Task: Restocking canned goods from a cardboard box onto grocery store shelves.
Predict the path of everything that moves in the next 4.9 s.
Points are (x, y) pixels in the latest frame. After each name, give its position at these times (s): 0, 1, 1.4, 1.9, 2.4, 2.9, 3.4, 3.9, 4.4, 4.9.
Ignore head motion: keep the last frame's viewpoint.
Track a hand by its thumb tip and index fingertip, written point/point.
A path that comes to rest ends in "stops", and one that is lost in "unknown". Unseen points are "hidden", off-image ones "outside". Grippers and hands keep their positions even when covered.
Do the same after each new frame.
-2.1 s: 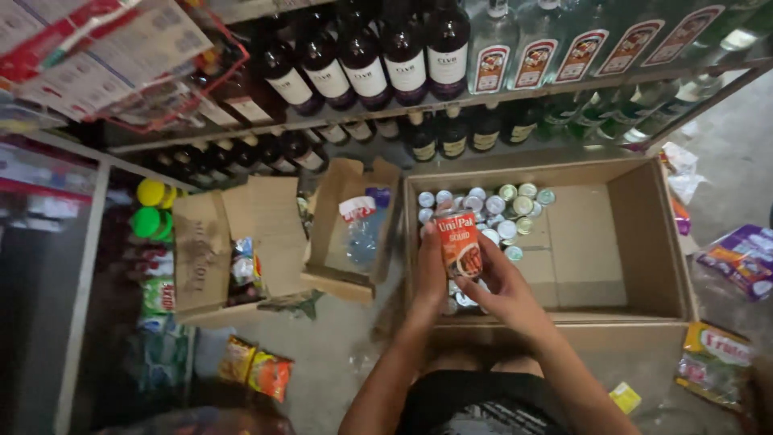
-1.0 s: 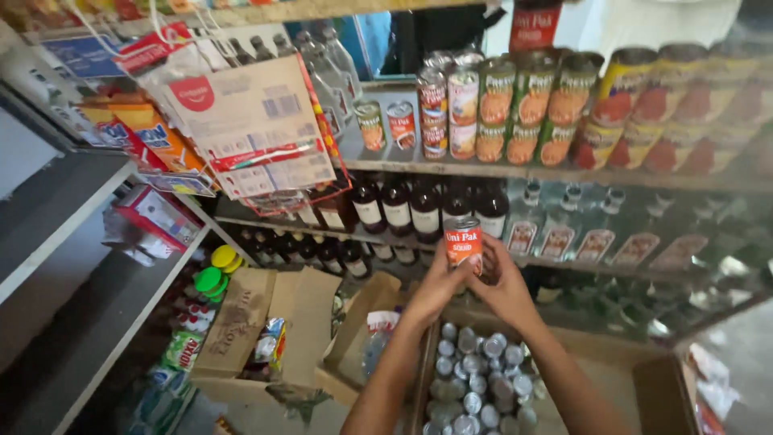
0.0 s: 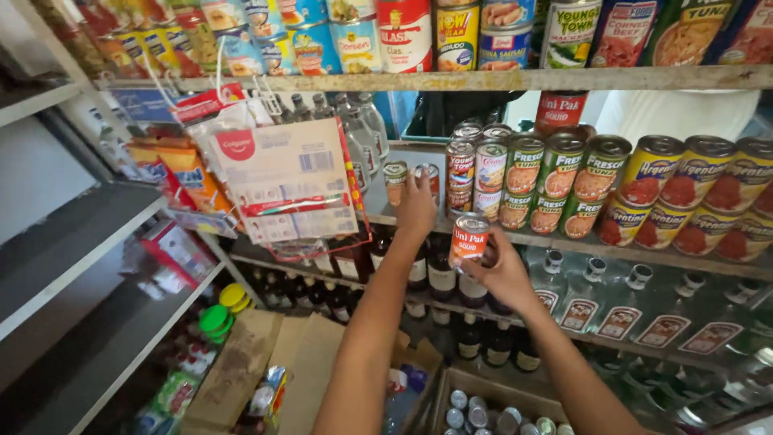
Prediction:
red Uni Pak squid can: (469, 243) (453, 182) (432, 161) (427, 163) (431, 164) stops
red Uni Pak squid can: (428, 182) (431, 192) (429, 198) stops
left hand: (431, 199)/(423, 171) (426, 190)/(421, 169) (437, 189)/(425, 130) (437, 181)/(418, 146) (443, 182)/(424, 147) (441, 183)/(425, 147) (444, 184)/(427, 154) (442, 187)/(430, 163) (441, 188)/(432, 165) (427, 213)/(416, 198)
right hand: (459, 263)/(470, 235) (441, 202)/(462, 166) (425, 177)/(443, 137) (445, 188)/(440, 178) (454, 218)/(446, 210) (457, 226)/(449, 218) (452, 224)/(449, 219) (452, 221)/(448, 214) (453, 224)/(450, 215) (450, 229)/(442, 214)

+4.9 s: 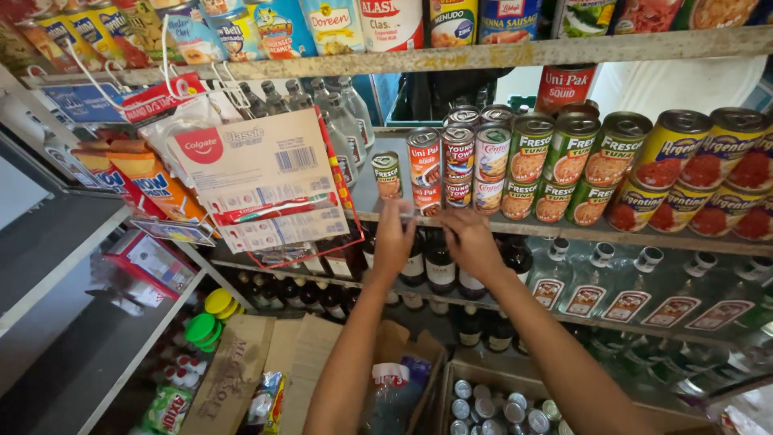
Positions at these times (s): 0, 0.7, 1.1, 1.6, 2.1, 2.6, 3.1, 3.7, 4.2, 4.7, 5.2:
red Uni Pak squid can: (424, 157) (422, 150) (429, 142) (432, 139) (429, 137) (431, 137) (425, 137) stops
red Uni Pak squid can: (428, 198) (425, 191) (431, 182) (432, 179) (431, 178) (432, 177) (431, 176) (431, 176) hidden hidden hidden
green Fresca tuna can: (386, 175) (386, 175) (386, 175) (386, 175) (386, 175) (386, 175) (386, 175) (403, 186) (422, 183) (424, 191) (424, 191)
left hand: (418, 216)/(405, 199) (418, 210)/(416, 201) (422, 210)/(426, 195) (423, 206)/(429, 196) (421, 210)/(427, 193) (420, 205)/(425, 195) (401, 195)/(370, 174) (419, 195)/(395, 175) (428, 198)/(406, 175) (484, 342)/(473, 321) outside
right hand: (446, 232)/(436, 216) (437, 241)/(428, 210) (429, 239)/(427, 209) (425, 238)/(429, 205) (426, 244)/(424, 205) (421, 244)/(426, 201) (430, 237)/(415, 204) (443, 236)/(425, 203) (450, 242)/(431, 213) (500, 349)/(485, 323) outside

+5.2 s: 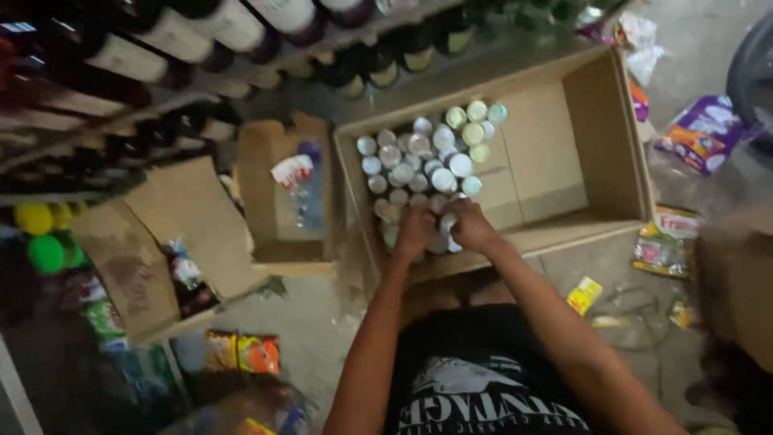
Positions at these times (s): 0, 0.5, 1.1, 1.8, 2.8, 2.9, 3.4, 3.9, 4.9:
green Fresca tuna can: hidden hidden hidden (486, 146) (457, 199) (434, 202) (226, 163) outside outside
left hand: (432, 220)/(431, 211) (457, 236)/(451, 225) (456, 174)/(453, 153) (487, 166)/(467, 134) (455, 226)/(419, 177) (434, 225)/(397, 179) (275, 176)/(208, 119) outside outside
right hand: (456, 227)/(445, 208) (497, 235)/(484, 221) (489, 156)/(485, 128) (494, 138)/(496, 116) (483, 205)/(451, 164) (461, 207)/(431, 166) (286, 201)/(236, 110) outside outside

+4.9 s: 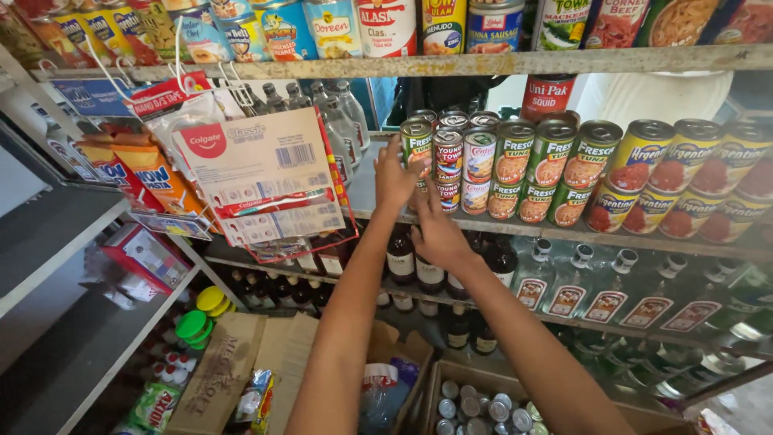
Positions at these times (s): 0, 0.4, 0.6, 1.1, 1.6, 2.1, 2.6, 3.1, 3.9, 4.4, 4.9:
left hand: (428, 162)/(398, 133) (425, 191)/(391, 169) (429, 234)/(407, 215) (506, 412)/(501, 389) outside outside outside outside outside outside outside
right hand: (414, 231)/(420, 186) (430, 245)/(429, 202) (447, 264)/(444, 221) (507, 416)/(502, 387) outside outside outside outside outside outside outside

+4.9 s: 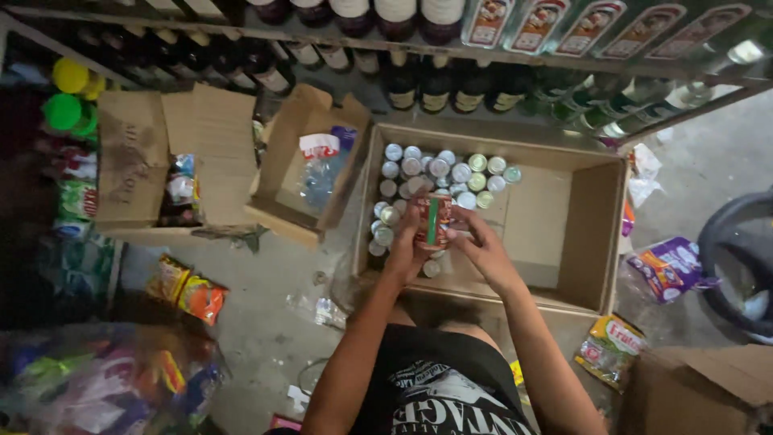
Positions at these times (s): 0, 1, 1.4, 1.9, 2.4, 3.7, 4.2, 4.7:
red and green Young's Town can: (432, 221) (357, 174) (375, 123) outside outside outside outside outside
left hand: (410, 209)/(428, 195) (347, 158)/(384, 167) (350, 98)/(396, 107) outside outside outside outside outside
right hand: (448, 236)/(446, 212) (374, 200)/(389, 161) (387, 151)/(408, 93) outside outside outside outside outside

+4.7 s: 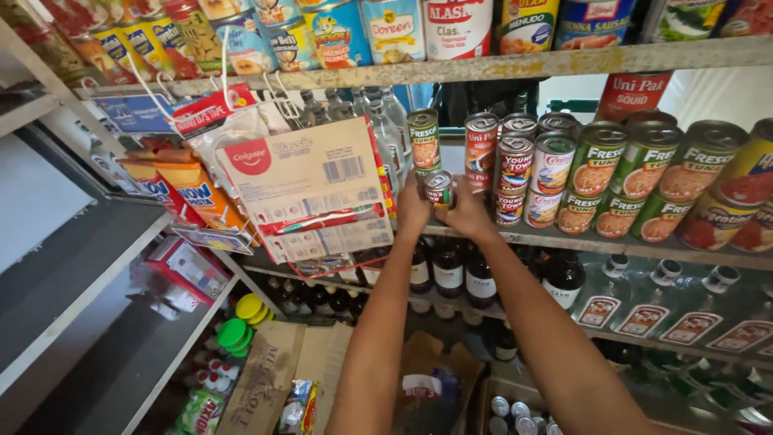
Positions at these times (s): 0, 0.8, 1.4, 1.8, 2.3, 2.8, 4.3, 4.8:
red and green Young's Town can: (440, 193) (427, 189) (419, 195) stops
red Young's Town sardines can: (515, 164) (515, 164) (515, 164) (515, 164) (515, 164) (504, 171) (449, 142) (452, 141)
red Young's Town sardines can: (508, 208) (508, 208) (508, 208) (508, 208) (517, 208) (497, 209) (452, 184) (454, 181)
left hand: (429, 190)/(417, 167) (423, 195)/(407, 169) (427, 204)/(394, 180) (422, 213)/(408, 181) (525, 216)/(489, 188) (508, 212)/(476, 192) (451, 202)/(433, 178) (460, 210)/(460, 200)
right hand: (432, 209)/(446, 177) (430, 208)/(439, 184) (427, 209)/(434, 191) (429, 215)/(428, 199) (536, 237)/(533, 220) (516, 238)/(516, 217) (454, 245)/(455, 202) (477, 233)/(465, 206)

